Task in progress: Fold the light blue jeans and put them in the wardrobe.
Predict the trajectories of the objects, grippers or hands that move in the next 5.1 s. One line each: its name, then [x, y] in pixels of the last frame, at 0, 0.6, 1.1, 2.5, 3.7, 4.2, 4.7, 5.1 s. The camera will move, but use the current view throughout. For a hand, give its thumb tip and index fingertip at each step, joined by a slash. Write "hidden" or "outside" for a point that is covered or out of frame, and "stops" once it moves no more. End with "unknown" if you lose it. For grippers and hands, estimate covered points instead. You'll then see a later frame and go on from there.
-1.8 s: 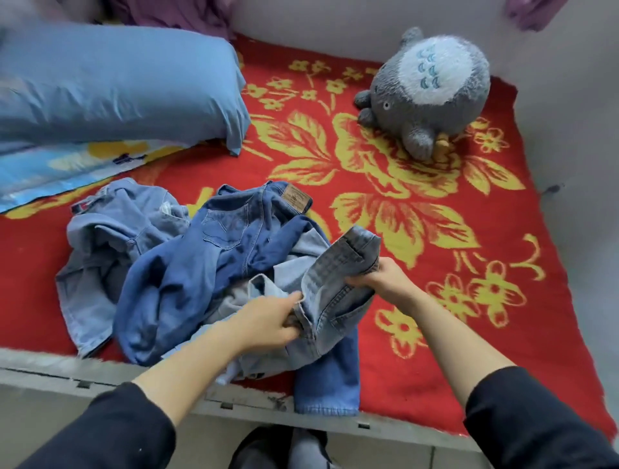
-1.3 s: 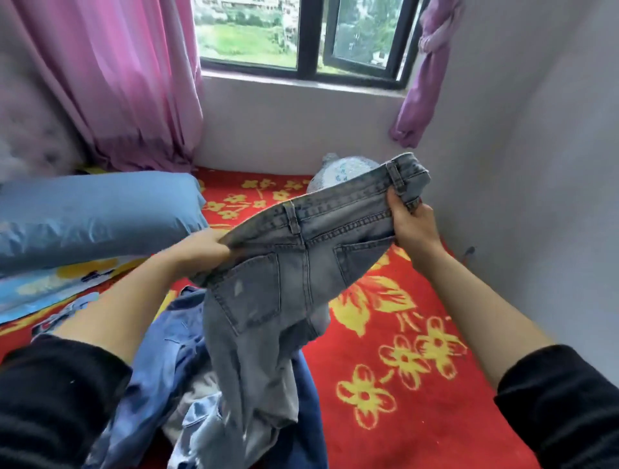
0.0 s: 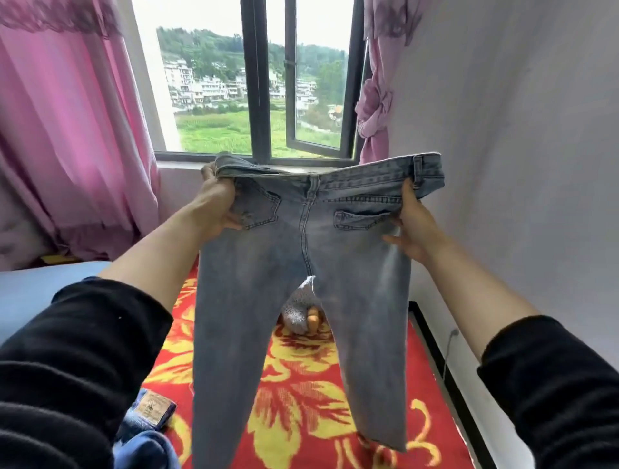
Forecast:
light blue ripped jeans: [305, 261] [321, 242] outside outside outside outside outside outside
left hand: [227, 167]/[226, 173] [245, 210]/[233, 185] outside outside outside outside outside [265, 460]/[262, 464]
right hand: [403, 174]/[386, 188] [432, 187]/[402, 183] outside outside outside outside [289, 464]/[291, 462] [313, 391]/[315, 395]

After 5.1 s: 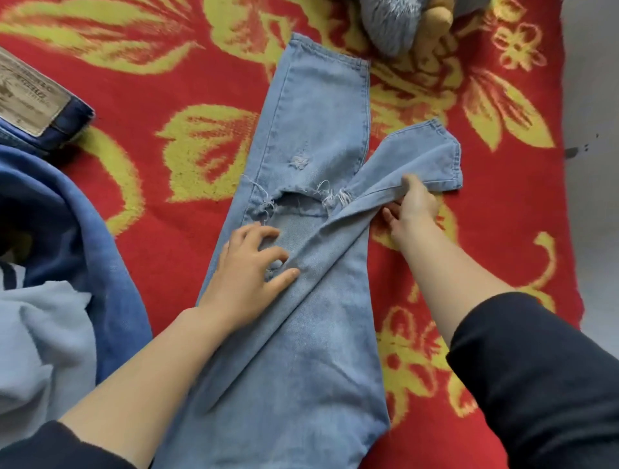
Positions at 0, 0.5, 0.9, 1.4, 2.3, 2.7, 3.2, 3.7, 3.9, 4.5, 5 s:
light blue ripped jeans: [314, 309] [291, 278] [291, 294] [278, 333] [270, 423] outside outside [321, 337] [317, 307] [303, 292] [307, 297]
left hand: [299, 271]/[286, 266] [227, 232]/[231, 235] [229, 237]/[228, 233] [202, 453]/[192, 383] outside outside outside [226, 190]/[261, 224] [227, 132]/[263, 165] [279, 451]/[290, 374] [251, 431]/[274, 383]
right hand: [399, 176]/[397, 183] [332, 20]/[337, 31] [281, 156]/[291, 125] [327, 403]/[347, 364] outside outside outside [379, 241]/[374, 242] [368, 195]/[368, 194] [333, 426]/[333, 363] [359, 425]/[352, 401]

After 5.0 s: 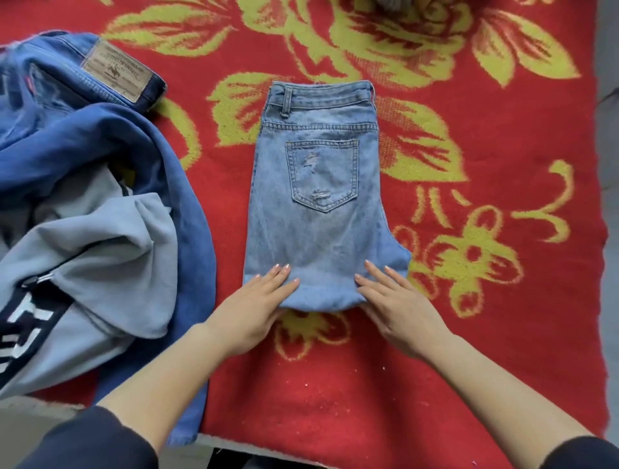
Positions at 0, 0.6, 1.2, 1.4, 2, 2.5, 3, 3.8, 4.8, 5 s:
light blue ripped jeans: [319, 208] [338, 375] [337, 304] [333, 299] [326, 304] [313, 400] hidden hidden hidden outside
left hand: [279, 299]/[297, 275] [300, 435]/[300, 447] [294, 249]/[296, 257] [294, 245]/[289, 247] [304, 256]/[298, 222] [272, 336]/[276, 322] outside unknown
right hand: [361, 301]/[359, 293] [387, 415]/[382, 416] [374, 244]/[378, 252] [369, 237]/[367, 241] [342, 265]/[336, 222] [352, 320]/[346, 314] outside unknown

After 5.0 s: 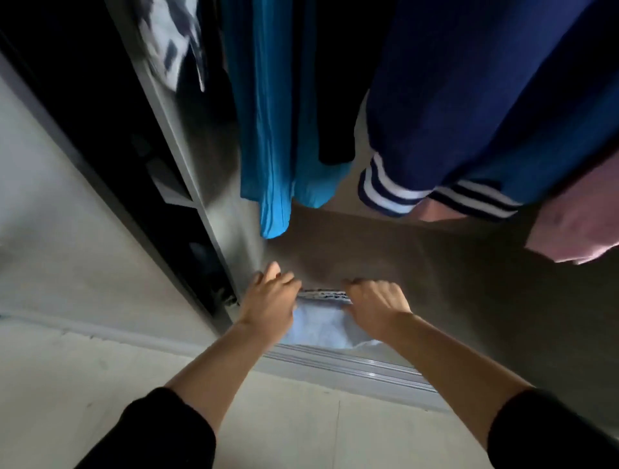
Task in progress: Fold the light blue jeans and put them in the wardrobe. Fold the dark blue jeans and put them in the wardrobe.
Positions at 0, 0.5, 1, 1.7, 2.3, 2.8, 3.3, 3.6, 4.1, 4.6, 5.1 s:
light blue ripped jeans: [321, 321] [309, 288] [307, 262] [306, 241] [306, 241] [306, 241] hidden hidden hidden hidden hidden
left hand: [285, 320]/[290, 306] [289, 302]/[294, 298] [276, 281]/[284, 266] [292, 286]/[290, 271] [359, 342]/[353, 329] unknown
right hand: [350, 297]/[343, 286] [334, 300]/[325, 282] [321, 289]/[320, 267] [319, 287]/[320, 269] [397, 364]/[407, 328] unknown

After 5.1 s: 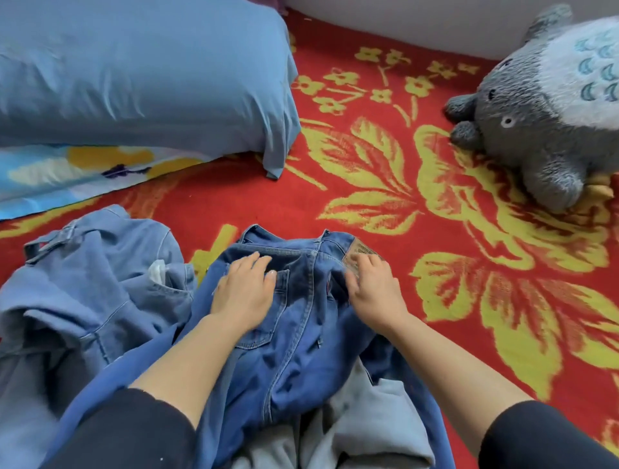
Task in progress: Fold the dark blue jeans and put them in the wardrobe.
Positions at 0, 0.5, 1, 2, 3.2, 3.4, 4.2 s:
dark blue jeans: [285, 338] [285, 330] [267, 372] hidden hidden hidden outside
left hand: [269, 266]/[267, 251] [281, 280]/[272, 258] [236, 276]/[247, 261] unknown
right hand: [348, 266]/[351, 254] [352, 281]/[354, 275] [377, 360]/[359, 347] unknown

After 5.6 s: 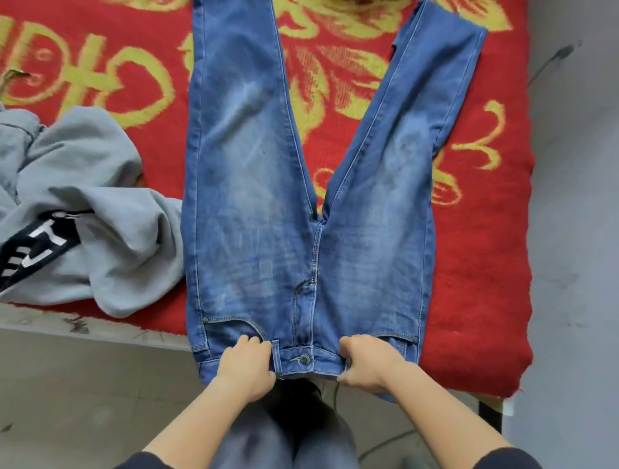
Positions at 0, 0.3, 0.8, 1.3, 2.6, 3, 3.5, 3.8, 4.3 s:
dark blue jeans: [314, 227] [316, 228] [318, 231] [319, 228] [243, 212] [265, 181] [268, 163] [257, 148] [253, 150]
left hand: [267, 363]/[265, 351] [305, 304]/[308, 306] [429, 336]/[382, 293] [342, 318]/[367, 311] [185, 334]/[181, 334] [238, 200]/[234, 170] [259, 136]/[268, 134] [204, 113]/[207, 124] [197, 128]/[190, 127]
right hand: [342, 368]/[344, 355] [395, 274]/[393, 268] [412, 272]/[412, 263] [388, 196]/[398, 197] [293, 286]/[309, 278] [315, 146]/[326, 157] [372, 54]/[379, 59] outside [237, 66]/[245, 44]

